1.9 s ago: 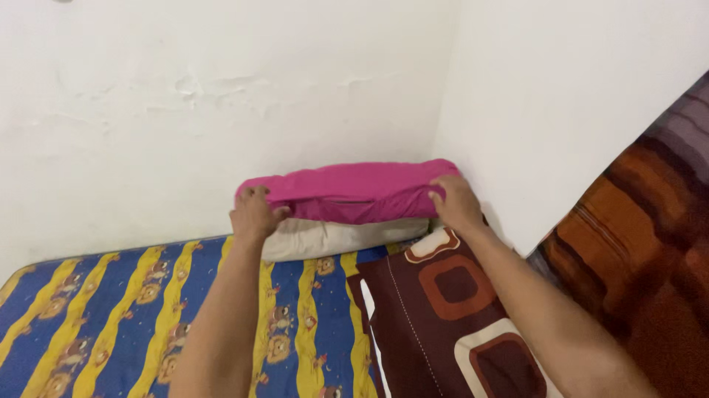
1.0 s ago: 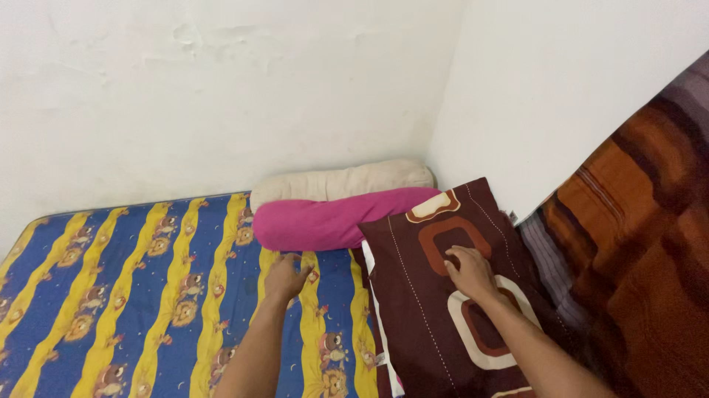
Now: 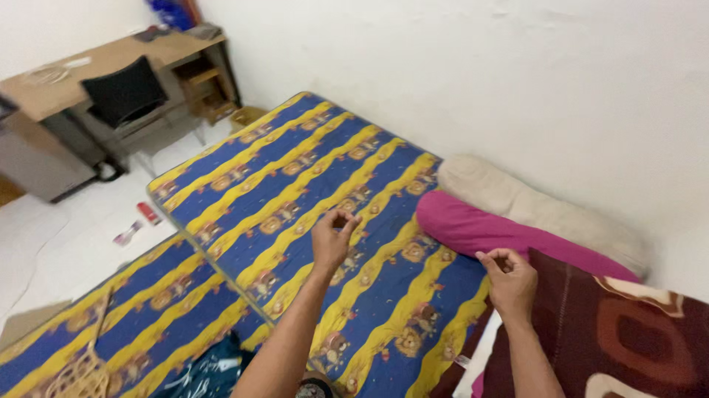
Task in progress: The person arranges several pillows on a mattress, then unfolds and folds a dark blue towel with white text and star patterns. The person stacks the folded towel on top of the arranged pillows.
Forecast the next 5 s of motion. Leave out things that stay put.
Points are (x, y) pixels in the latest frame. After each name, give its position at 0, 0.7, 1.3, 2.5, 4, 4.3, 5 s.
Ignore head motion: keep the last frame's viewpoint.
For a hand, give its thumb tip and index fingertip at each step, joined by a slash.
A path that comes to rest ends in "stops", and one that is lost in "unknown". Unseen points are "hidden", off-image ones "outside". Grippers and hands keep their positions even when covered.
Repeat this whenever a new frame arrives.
dark blue patterned towel: (208, 371) (208, 371) (208, 371) (208, 371) outside outside outside
left hand: (358, 218)/(352, 219) outside outside outside outside outside outside
right hand: (482, 255)/(486, 258) (181, 247)/(181, 254) outside outside outside outside outside

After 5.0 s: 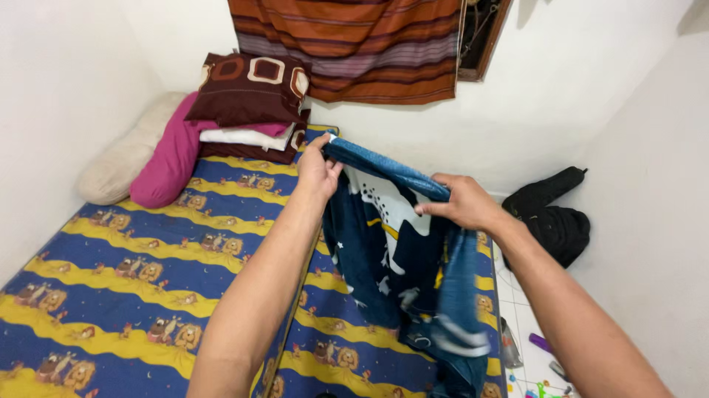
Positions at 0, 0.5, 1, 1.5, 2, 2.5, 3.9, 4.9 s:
dark blue patterned towel: (404, 254) (392, 248) (326, 75) (369, 168) (416, 129) (441, 64) (426, 149) (405, 158)
left hand: (325, 136)/(325, 137) (262, 159)/(255, 150) (143, 24)/(71, 9) (369, 118)/(373, 122) (392, 161)/(389, 169) (310, 85)/(323, 78) (319, 111)/(334, 131) (263, 96)/(274, 105)
right hand: (425, 202)/(427, 196) (531, 162)/(526, 158) outside (367, 168)/(375, 162) (441, 65)/(433, 69) (525, 74)/(512, 75) (540, 95)/(531, 101) (555, 104)/(550, 110)

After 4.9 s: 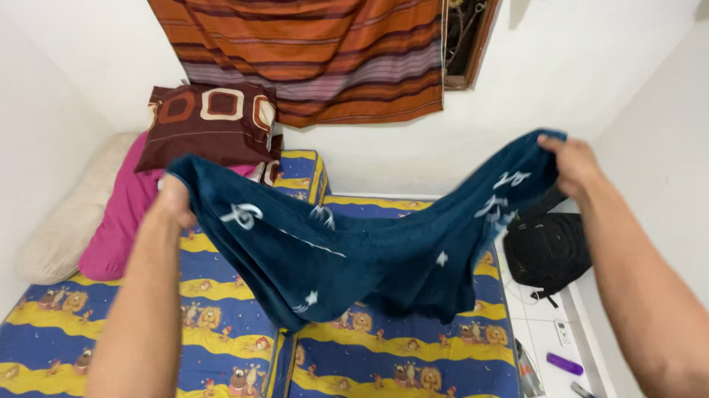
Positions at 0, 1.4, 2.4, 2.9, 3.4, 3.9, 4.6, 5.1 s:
dark blue patterned towel: (366, 256) (287, 307) outside outside (104, 390) outside outside outside
left hand: (200, 163)/(215, 170) outside unknown
right hand: (542, 138)/(537, 143) (385, 138)/(376, 130) outside (183, 118)/(171, 113) (255, 193)/(253, 197) (209, 209)/(204, 208) (159, 241)/(140, 224) (82, 262)/(64, 231)

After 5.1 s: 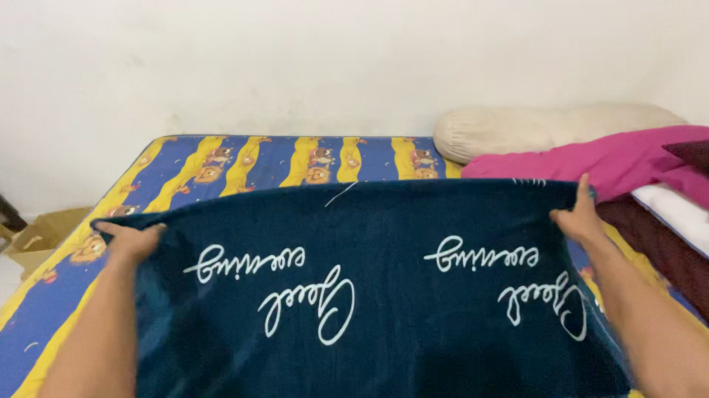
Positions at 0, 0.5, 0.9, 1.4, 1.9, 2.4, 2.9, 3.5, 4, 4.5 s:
dark blue patterned towel: (371, 290) (374, 307) (378, 315) (382, 296) (375, 289) (361, 211) (371, 321) (391, 333) (396, 324) (388, 323)
left hand: (164, 226)/(83, 222) (265, 295)/(208, 300) (228, 290)/(190, 291) (301, 397)/(284, 338) (144, 358)/(143, 341) (81, 247)/(79, 234) (41, 246)/(33, 234) (290, 337)/(260, 315) (310, 318)/(293, 305) (629, 350)/(580, 338)
right hand: (549, 210)/(591, 167) (456, 294)/(473, 270) (455, 291)/(471, 263) (473, 344)/(477, 302) (593, 297)/(571, 272) (692, 187)/(689, 168) (666, 179)/(667, 175) (504, 314)/(517, 286) (581, 333)/(613, 314) (597, 374)/(594, 352)

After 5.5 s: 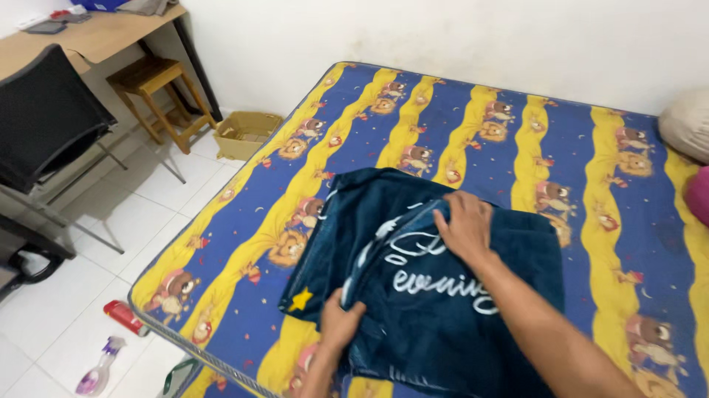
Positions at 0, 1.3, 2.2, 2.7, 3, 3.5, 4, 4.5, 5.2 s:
dark blue patterned towel: (438, 287) (398, 268) (511, 295) (528, 298) (526, 248) (568, 62) (548, 264) (539, 308) (515, 271)
left hand: (357, 305)/(351, 293) (431, 313)/(409, 275) (632, 202)/(616, 201) (610, 209)/(573, 191) (520, 106)/(513, 93) outside (428, 326)/(443, 305) (397, 330)/(388, 320) (469, 254)/(451, 226)
right hand: (436, 220)/(447, 199) (492, 281)/(509, 276) (631, 378)/outside (656, 377)/(632, 352) (642, 284)/(658, 254) outside (651, 390)/(665, 346) outside (558, 274)/(582, 254)

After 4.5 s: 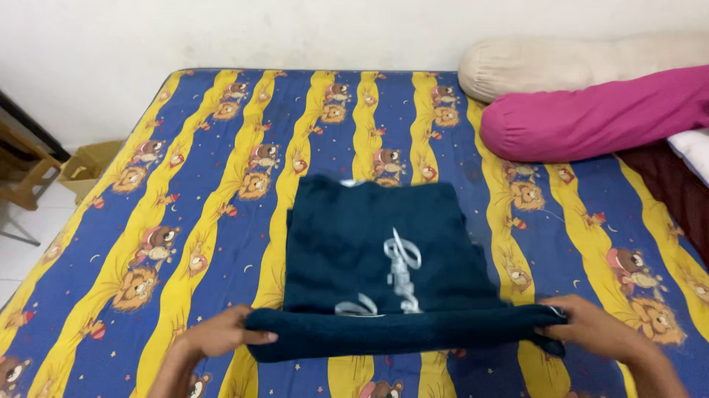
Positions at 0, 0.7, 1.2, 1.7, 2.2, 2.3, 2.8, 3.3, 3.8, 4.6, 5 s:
dark blue patterned towel: (393, 271) (378, 241) (379, 248) (378, 252) (360, 204) (357, 169) (407, 237) (400, 242) (395, 256) (401, 235) (403, 240)
left hand: (271, 336)/(264, 328) (335, 238)/(316, 215) (324, 237)/(297, 214) (313, 248)/(310, 249) (277, 206)/(319, 182) (297, 212)/(309, 181) (337, 262)/(324, 241) (363, 254)/(351, 236) (344, 228)/(323, 208) (320, 257)/(310, 261) (326, 257)/(304, 251)
right hand: (540, 326)/(527, 316) (412, 233)/(428, 210) (423, 238)/(449, 218) (385, 245)/(402, 213) (361, 174)/(361, 137) (401, 152)/(397, 118) (514, 251)/(529, 245) (460, 221)/(475, 199) (460, 239)/(475, 217) (498, 263)/(511, 260) (410, 271)/(420, 238)

